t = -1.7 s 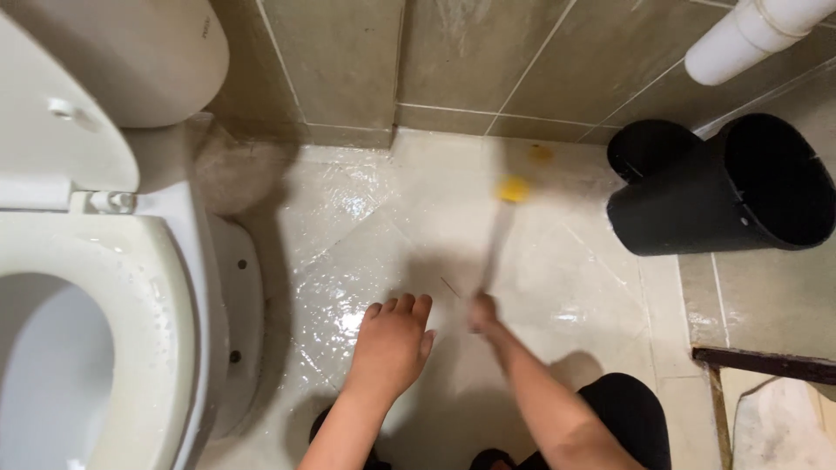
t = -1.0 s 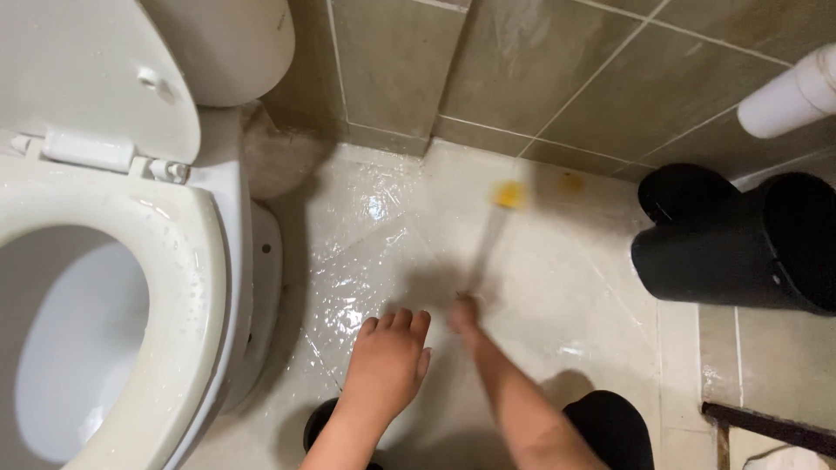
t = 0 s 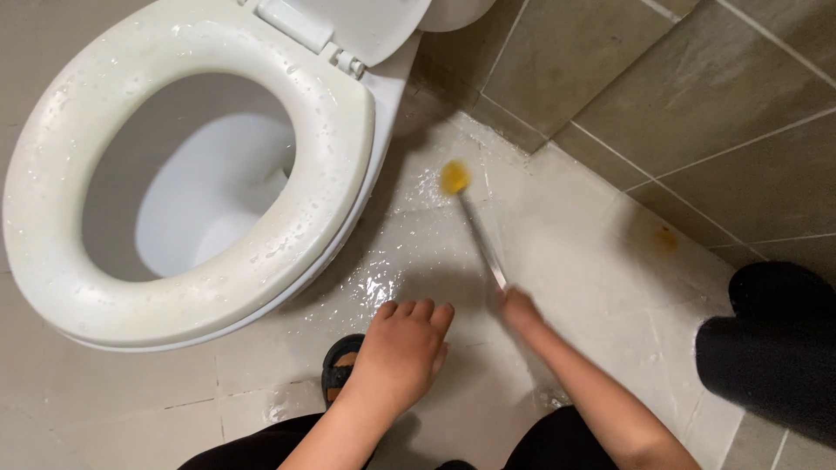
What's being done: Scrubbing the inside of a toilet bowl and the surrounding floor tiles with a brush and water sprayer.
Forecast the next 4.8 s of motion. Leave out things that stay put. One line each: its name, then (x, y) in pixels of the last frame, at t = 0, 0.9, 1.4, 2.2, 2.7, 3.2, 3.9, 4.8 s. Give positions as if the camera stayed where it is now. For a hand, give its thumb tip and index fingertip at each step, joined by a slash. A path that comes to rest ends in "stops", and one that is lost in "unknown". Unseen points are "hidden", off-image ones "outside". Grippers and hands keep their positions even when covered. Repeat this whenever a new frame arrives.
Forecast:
yellow-headed toilet brush with metal handle: (477, 232) (477, 196) (445, 181) (429, 240) (437, 204) (445, 316) (550, 358) (645, 465)
left hand: (441, 348)/(442, 317) (418, 321)/(414, 293) (414, 323)/(415, 282) (433, 326)/(432, 295) (440, 324)/(441, 297) (456, 321)/(457, 289) (577, 367)/(585, 340) (611, 420)/(622, 399)
right hand: (491, 296)/(501, 306) (496, 241)/(504, 256) (468, 224)/(476, 233) (459, 295)/(465, 296) (476, 237)/(484, 248) (481, 335)/(489, 340) (576, 428)/(578, 419) (566, 462)/(561, 462)

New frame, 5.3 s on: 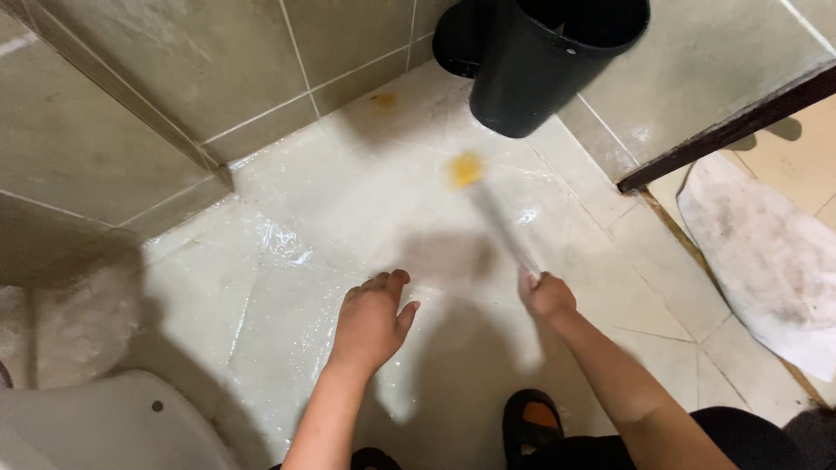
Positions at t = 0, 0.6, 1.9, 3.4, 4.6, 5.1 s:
yellow-headed toilet brush with metal handle: (499, 226) (368, 294) (311, 324) (348, 259) (349, 268) (318, 291)
left hand: (413, 304)/(403, 279) (397, 313)/(386, 286) (372, 305)/(361, 280) (373, 285)/(362, 267) (375, 248)/(369, 237) (318, 228)/(309, 223)
right hand: (492, 284)/(497, 288) (474, 272)/(482, 284) (409, 313)/(403, 301) (414, 280)/(425, 271) (414, 286)/(424, 274) (382, 308)/(387, 291)

